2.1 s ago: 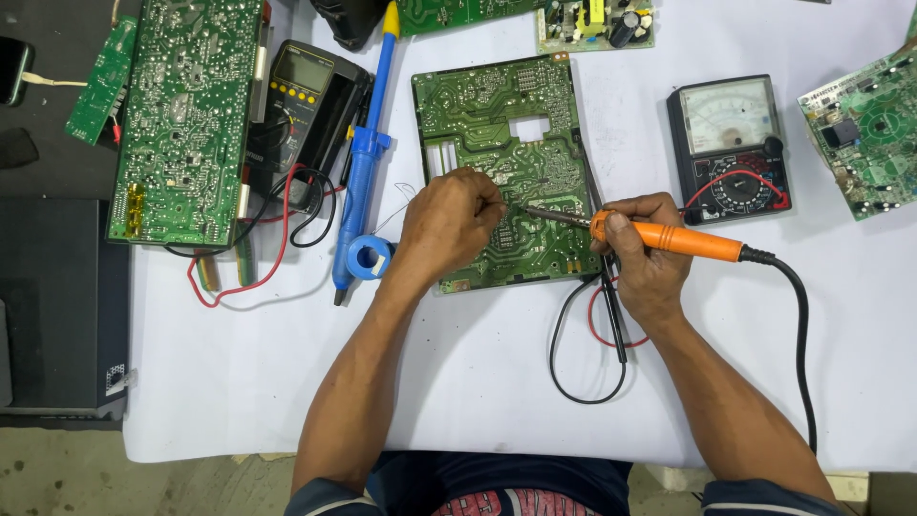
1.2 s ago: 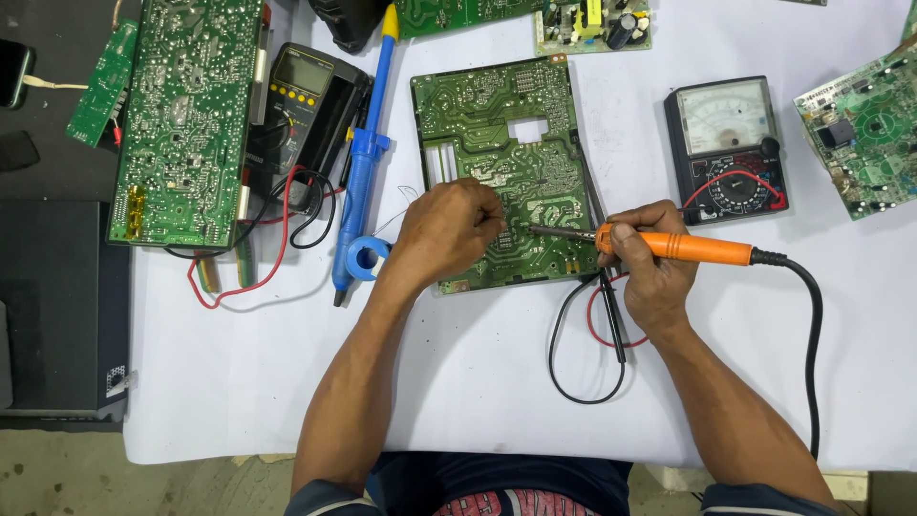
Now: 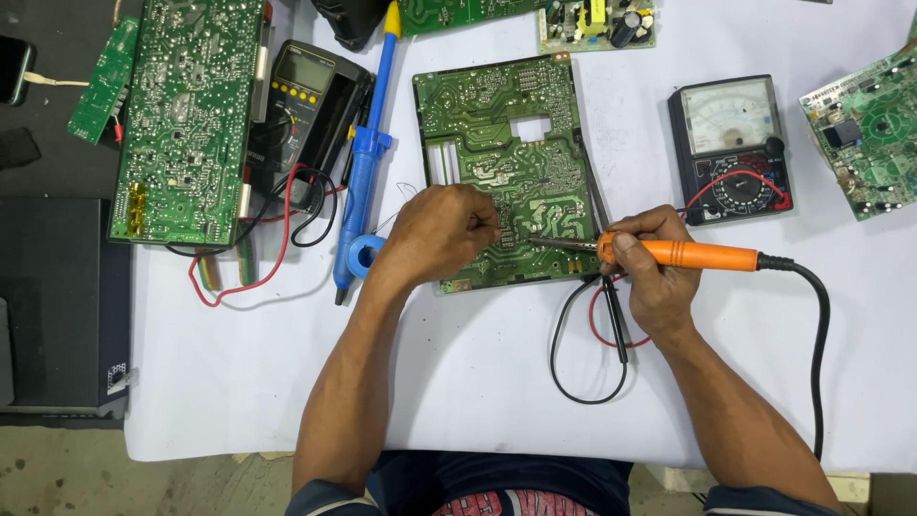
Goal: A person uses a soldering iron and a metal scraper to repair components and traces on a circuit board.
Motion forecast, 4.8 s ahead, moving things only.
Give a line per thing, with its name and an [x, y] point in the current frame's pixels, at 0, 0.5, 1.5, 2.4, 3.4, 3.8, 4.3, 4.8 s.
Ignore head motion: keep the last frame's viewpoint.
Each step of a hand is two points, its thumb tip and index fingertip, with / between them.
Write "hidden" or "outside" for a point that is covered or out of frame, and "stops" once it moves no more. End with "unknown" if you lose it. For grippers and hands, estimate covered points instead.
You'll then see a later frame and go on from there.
orange soldering iron: [663, 252] [664, 253] [666, 262] [635, 266] [625, 263] [621, 259] [622, 251] [616, 251]
left hand: [485, 236]/[496, 230] [491, 239]/[501, 234] [484, 246]/[491, 248] [473, 247]/[480, 246] [466, 240]/[473, 239] [465, 237]/[472, 237] [463, 230]/[471, 229] [464, 226]/[470, 225]
right hand: [621, 236]/[616, 233] [623, 237]/[618, 234] [623, 247]/[620, 243] [595, 250]/[594, 245] [587, 247]/[585, 239] [584, 243]/[582, 233] [581, 235]/[579, 225] [576, 236]/[577, 221]

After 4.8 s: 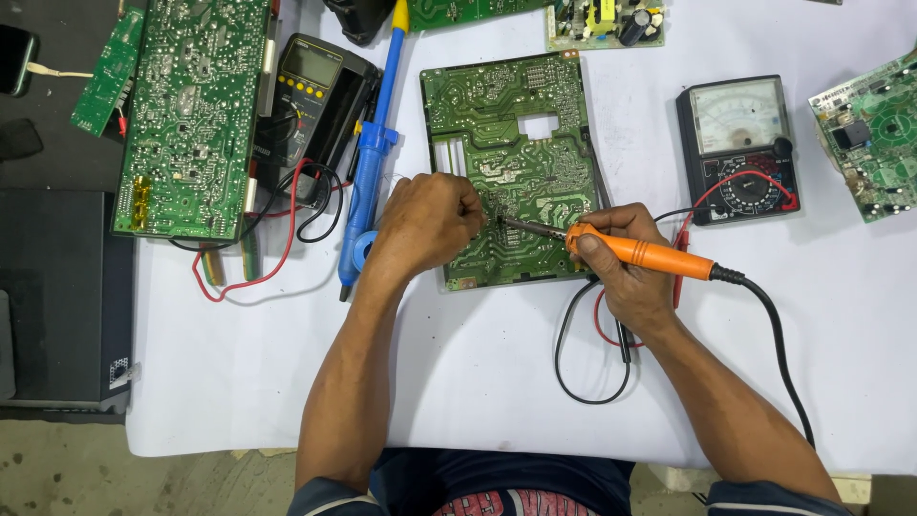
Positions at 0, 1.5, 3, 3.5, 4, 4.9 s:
orange soldering iron: [623, 249] [627, 239] hidden hidden outside hidden
left hand: [470, 223]/[476, 222] [477, 208]/[482, 208] [492, 187]/[488, 188] [487, 186]/[485, 186] [483, 185]/[477, 187] [558, 225]/[576, 195]

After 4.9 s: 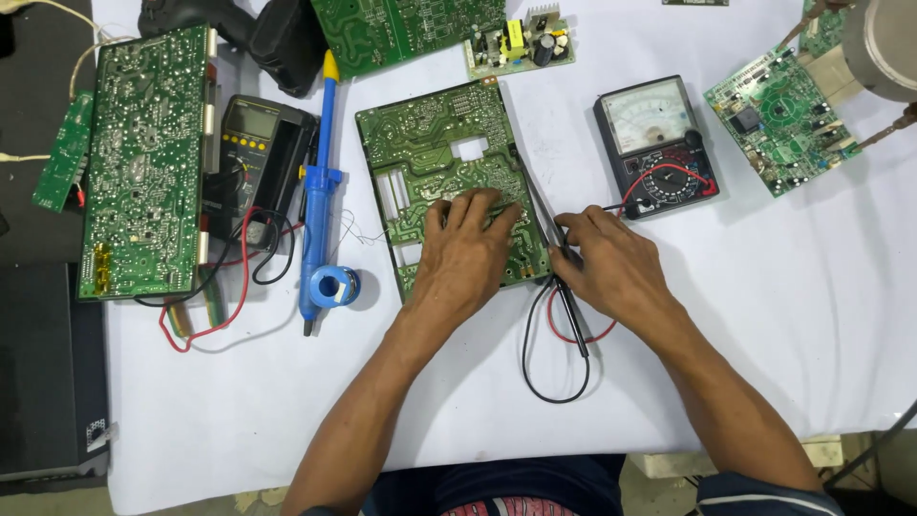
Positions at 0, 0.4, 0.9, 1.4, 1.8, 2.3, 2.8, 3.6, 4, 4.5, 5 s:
green circuit board with rectangular cutouts: [451, 189] [434, 197] [457, 191] [455, 192] [454, 191] [454, 192] [458, 192] [460, 198] [461, 198] [462, 191] [459, 188]
long metal tweezers (scraper): [537, 205] [552, 176] [616, 186] [577, 284] [582, 287] [575, 286] [580, 284] [587, 279] [586, 285] [584, 293] [569, 302]
left hand: [505, 241]/[517, 211] [403, 194]/[401, 175] [416, 182]/[350, 150] [417, 174]/[354, 148] [417, 175]/[358, 150] [418, 176]/[359, 151] [420, 172]/[365, 157] [418, 176]/[371, 161] [422, 177]/[372, 160] [419, 174]/[372, 154] [414, 168]/[368, 151]
right hand: [557, 253]/[558, 224] [601, 215]/[596, 208] [520, 198]/[531, 190] [494, 224]/[497, 220] [495, 224]/[499, 224] [496, 222]/[502, 223] [486, 240]/[490, 238] [481, 247]/[487, 245] [484, 237]/[486, 237] [478, 252]/[480, 252] [482, 243]/[485, 244]

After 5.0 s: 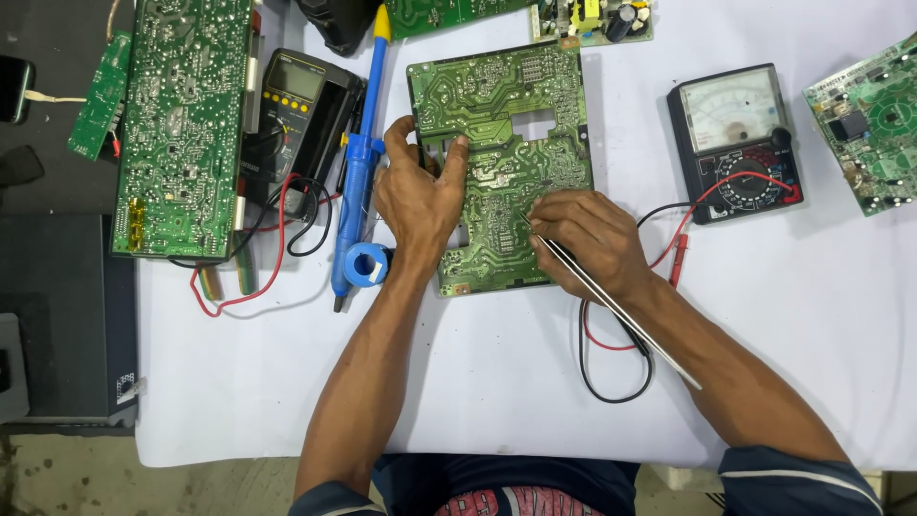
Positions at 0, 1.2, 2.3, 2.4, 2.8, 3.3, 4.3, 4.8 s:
green circuit board with rectangular cutouts: [504, 169] [506, 163] [510, 168] [509, 168] [516, 166] stops
long metal tweezers (scraper): [619, 308] [625, 309] [619, 311] [629, 301] [597, 303] [628, 304] [609, 321] [610, 321]
left hand: [461, 145]/[413, 122] [437, 127]/[425, 120] [441, 128]/[428, 117] [442, 127]/[429, 116] [447, 128]/[434, 114] [450, 132]/[437, 117] stops
right hand: [530, 234]/[532, 236] [532, 232]/[534, 232] [518, 245]/[521, 249] [517, 249]/[520, 249] [519, 238]/[517, 242] [519, 250]/[519, 250] [510, 259]/[512, 257] [505, 261]/[507, 261]

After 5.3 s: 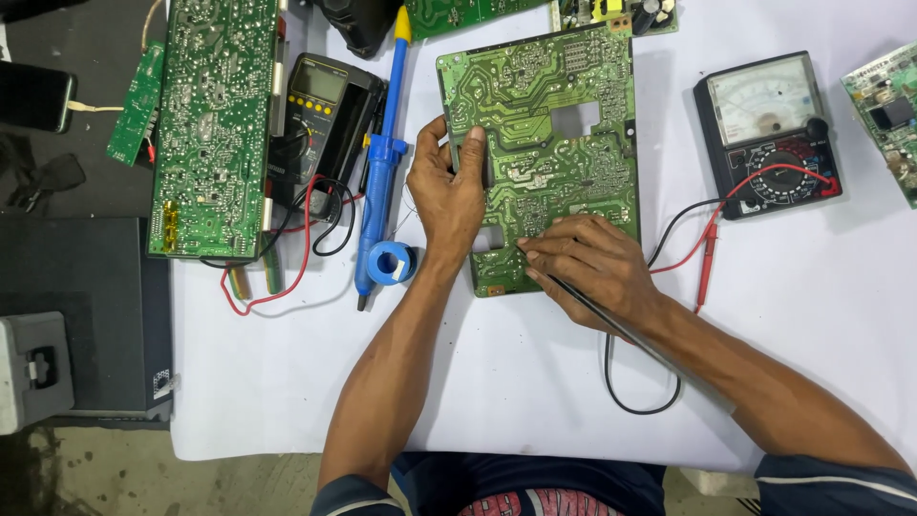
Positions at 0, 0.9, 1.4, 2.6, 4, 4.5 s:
long metal tweezers (scraper): [626, 331] [644, 319] [632, 336] [621, 320] [631, 304] [644, 291]
right hand: [524, 264]/[531, 266] [526, 270]/[530, 272] [530, 263]/[532, 267] [530, 242]/[533, 246] [534, 232]/[536, 236] [541, 225]/[542, 225]

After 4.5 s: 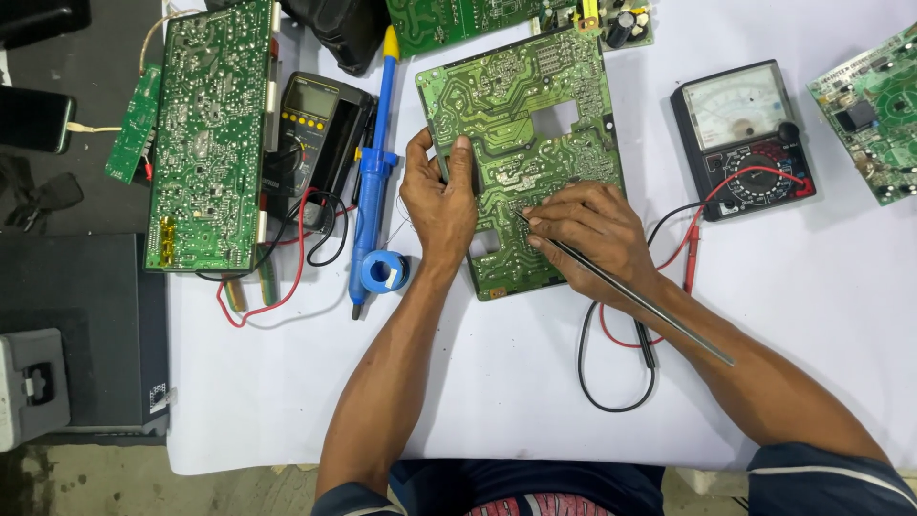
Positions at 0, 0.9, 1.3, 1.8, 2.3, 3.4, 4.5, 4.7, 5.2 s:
green circuit board with rectangular cutouts: [530, 165] [530, 167] [526, 167] [527, 166] [525, 163] [511, 158] stops
long metal tweezers (scraper): [628, 291] [640, 293] [635, 293] [630, 286] [635, 296] [632, 284] [628, 275] [629, 277] [651, 289]
left hand: [452, 143]/[442, 132] [457, 144]/[445, 134] [456, 143]/[443, 133] [451, 146]/[439, 136] [447, 139]/[441, 131] [431, 131]/[432, 122] stops
right hand: [527, 231]/[528, 230] [541, 222]/[546, 224] [542, 224]/[545, 225] [532, 226]/[533, 223] [539, 225]/[544, 225] [533, 227]/[534, 224] [533, 216]/[536, 211] [536, 215]/[539, 210] [540, 225]/[547, 226]

